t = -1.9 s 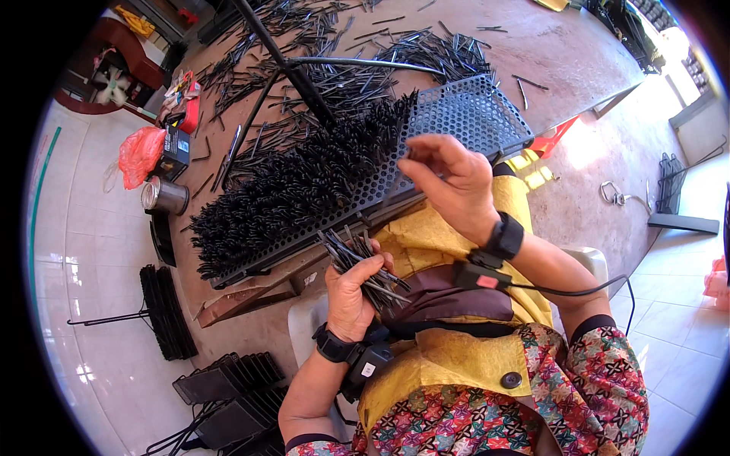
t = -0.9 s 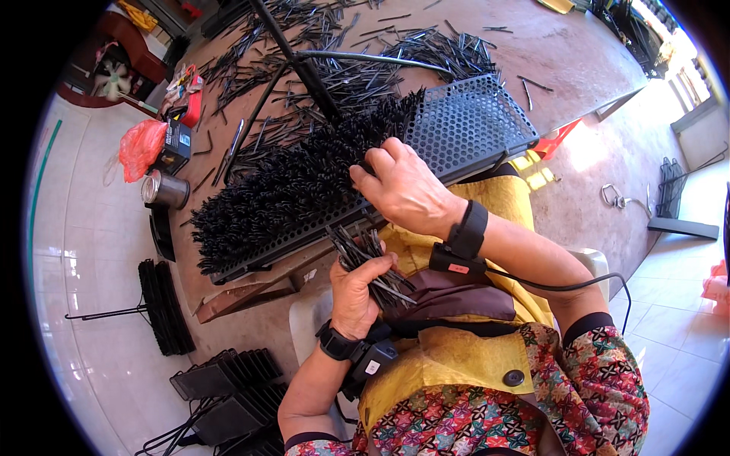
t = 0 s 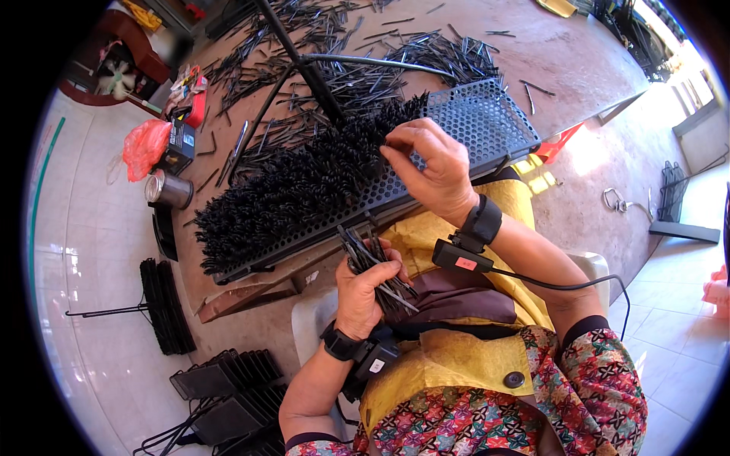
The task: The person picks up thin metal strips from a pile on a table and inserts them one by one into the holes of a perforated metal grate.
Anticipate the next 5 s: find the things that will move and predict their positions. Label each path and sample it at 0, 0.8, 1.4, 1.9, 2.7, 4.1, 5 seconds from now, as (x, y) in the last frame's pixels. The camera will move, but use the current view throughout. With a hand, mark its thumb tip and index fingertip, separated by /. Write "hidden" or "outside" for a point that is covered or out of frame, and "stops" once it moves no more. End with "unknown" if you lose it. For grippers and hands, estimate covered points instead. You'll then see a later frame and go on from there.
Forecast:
bundle of thin metal strips: (374, 269) hidden hidden (401, 283) (391, 274) (407, 282) (397, 277)
thin dark metal strip: hidden hidden hidden hidden hidden (438, 284) (427, 177)
left hand: (395, 265)/(388, 244) (433, 307)/(425, 265) (430, 323)/(437, 282) (420, 303)/(418, 252) (412, 280)/(410, 253) (426, 291)/(433, 275) (416, 287)/(415, 271)
right hand: (390, 151)/(394, 141) (379, 258)/(372, 244) (407, 275)/(402, 270) (414, 261)/(406, 243) (424, 262)/(425, 249) (438, 262)/(437, 259) (453, 156)/(455, 153)

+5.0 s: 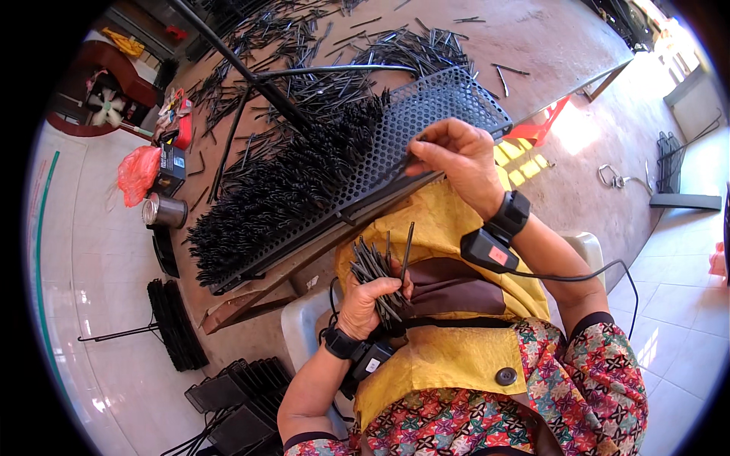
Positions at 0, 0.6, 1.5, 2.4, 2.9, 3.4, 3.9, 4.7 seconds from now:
bundle of thin metal strips: (378, 275) (376, 274) (377, 275) (375, 273) (384, 274) (380, 274) (381, 281) (349, 274)
left hand: (397, 283)/(396, 267) (397, 282)/(395, 265) (397, 283)/(396, 266) (398, 284)/(397, 265) (407, 290)/(403, 257) (398, 280)/(395, 255) (400, 279)/(398, 265) (350, 255)/(351, 253)
right hand: (416, 148)/(419, 144) (361, 154)/(361, 143) (353, 153)/(352, 142) (398, 252)/(390, 225) (405, 256)/(406, 248) (404, 262)/(403, 246) (404, 269)/(407, 271) (452, 211)/(449, 212)

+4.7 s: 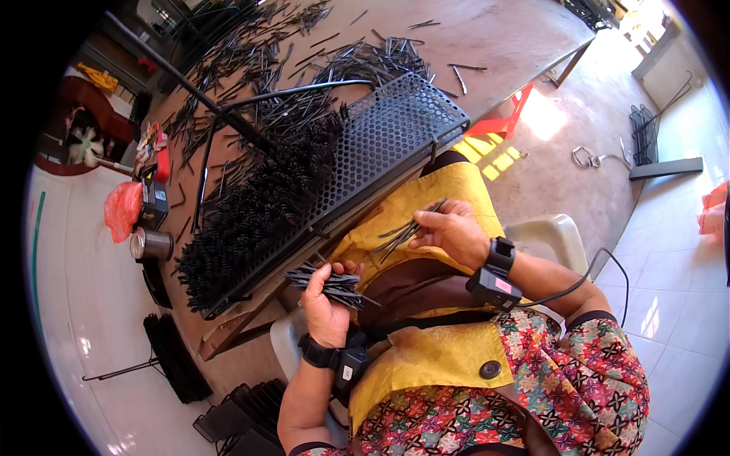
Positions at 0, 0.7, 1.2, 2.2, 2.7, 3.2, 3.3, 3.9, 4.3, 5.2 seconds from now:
bundle of thin metal strips: (328, 285) (343, 276) (367, 279) (368, 282) (354, 280) (331, 276) stops
left hand: (327, 266)/(328, 265) (354, 266)/(356, 255) (389, 282)/(390, 271) (391, 286)/(395, 282) (378, 278)/(374, 270) (347, 266)/(345, 261) (347, 266)/(345, 261) (346, 264)/(342, 258) (353, 266)/(354, 261) (351, 265)/(343, 255)
right hand: (419, 212)/(417, 213) (387, 296)/(369, 286) (381, 243)/(379, 239) (330, 170)/(324, 153) (369, 225)/(369, 219) (324, 163)/(321, 155) (324, 176)/(313, 165) (327, 200)/(316, 185) (357, 249)/(354, 244) (344, 245)/(338, 229)

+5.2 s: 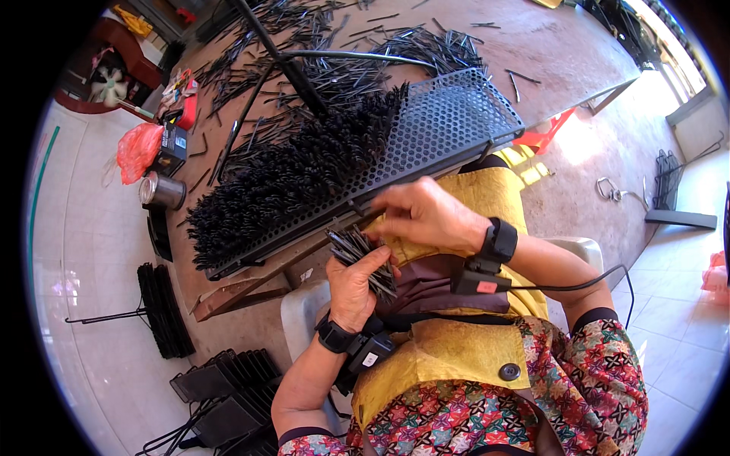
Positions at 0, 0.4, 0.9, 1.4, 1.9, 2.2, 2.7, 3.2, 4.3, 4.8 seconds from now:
bundle of thin metal strips: (360, 256) (363, 256) (363, 257) (367, 258) (370, 257) (371, 255) (370, 262) (370, 269) (368, 258) (364, 257)
left hand: (385, 249)/(377, 237) (389, 251)/(383, 240) (386, 249)/(384, 240) (393, 255)/(392, 244) (385, 244)/(384, 240) (387, 244)/(388, 243) (385, 254)/(389, 251) (392, 254)/(393, 240) (395, 257)/(384, 241) (381, 246)/(385, 240)
right hand: (383, 226)/(379, 209) (384, 242)/(389, 231) (353, 149)/(358, 135) (356, 209)/(354, 195) (384, 208)/(383, 206) (387, 206)/(389, 204) (385, 229)/(381, 208) (404, 228)/(401, 212) (400, 236)/(396, 221) (413, 167)/(421, 146)

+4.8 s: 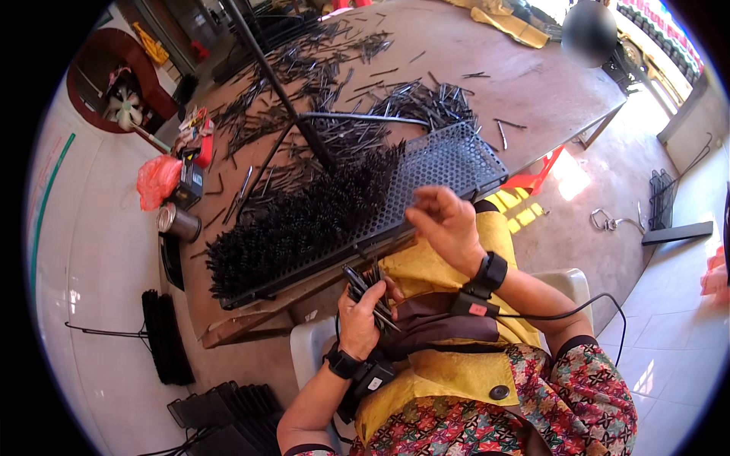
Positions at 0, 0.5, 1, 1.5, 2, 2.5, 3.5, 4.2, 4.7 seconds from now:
bundle of thin metal strips: (367, 293) (362, 292) (371, 294) (364, 293) (364, 292) (371, 300) (409, 327) (403, 312) (401, 310)
left hand: (382, 283)/(385, 278) (377, 283)/(379, 279) (387, 286)/(389, 282) (379, 284)/(382, 278) (383, 286)/(382, 278) (384, 291)/(390, 277) (406, 332)/(433, 304) (411, 304)/(417, 290) (416, 309)/(408, 286)
right hand: (409, 215)/(416, 197) (371, 210)/(367, 196) (379, 250)/(375, 244) (375, 208)/(367, 196) (375, 273)/(371, 252) (393, 281)/(391, 275) (398, 295)/(396, 287) (422, 288)/(419, 283) (422, 286)/(421, 281)

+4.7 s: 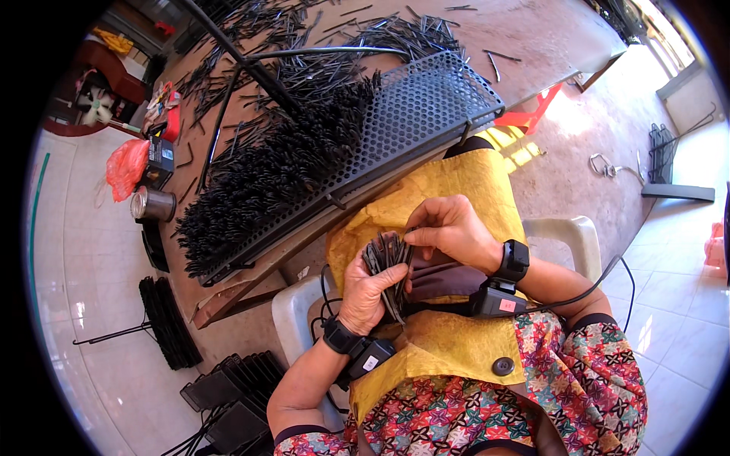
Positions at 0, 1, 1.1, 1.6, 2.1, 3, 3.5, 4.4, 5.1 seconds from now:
bundle of thin metal strips: (388, 267) (375, 260) (375, 261) (376, 261) (371, 257) (378, 261) (392, 272) (392, 269) (387, 265)
thin dark metal strip: hidden (359, 148) (335, 163) hidden hidden hidden hidden hidden hidden
left hand: (404, 265)/(395, 237) (388, 252)/(380, 228) (388, 252)/(380, 228) (389, 251)/(382, 228) (385, 250)/(377, 224) (399, 257)/(390, 238) (415, 274)/(409, 253) (415, 277)/(410, 252) (406, 268)/(399, 245)
right hand: (410, 238)/(409, 231) (373, 141)/(375, 130) (352, 153)/(351, 141) (341, 167)/(336, 156) (327, 168)/(320, 161) (383, 216)/(380, 214) (393, 238)/(390, 223) (400, 257)/(395, 244) (411, 180)/(413, 170)

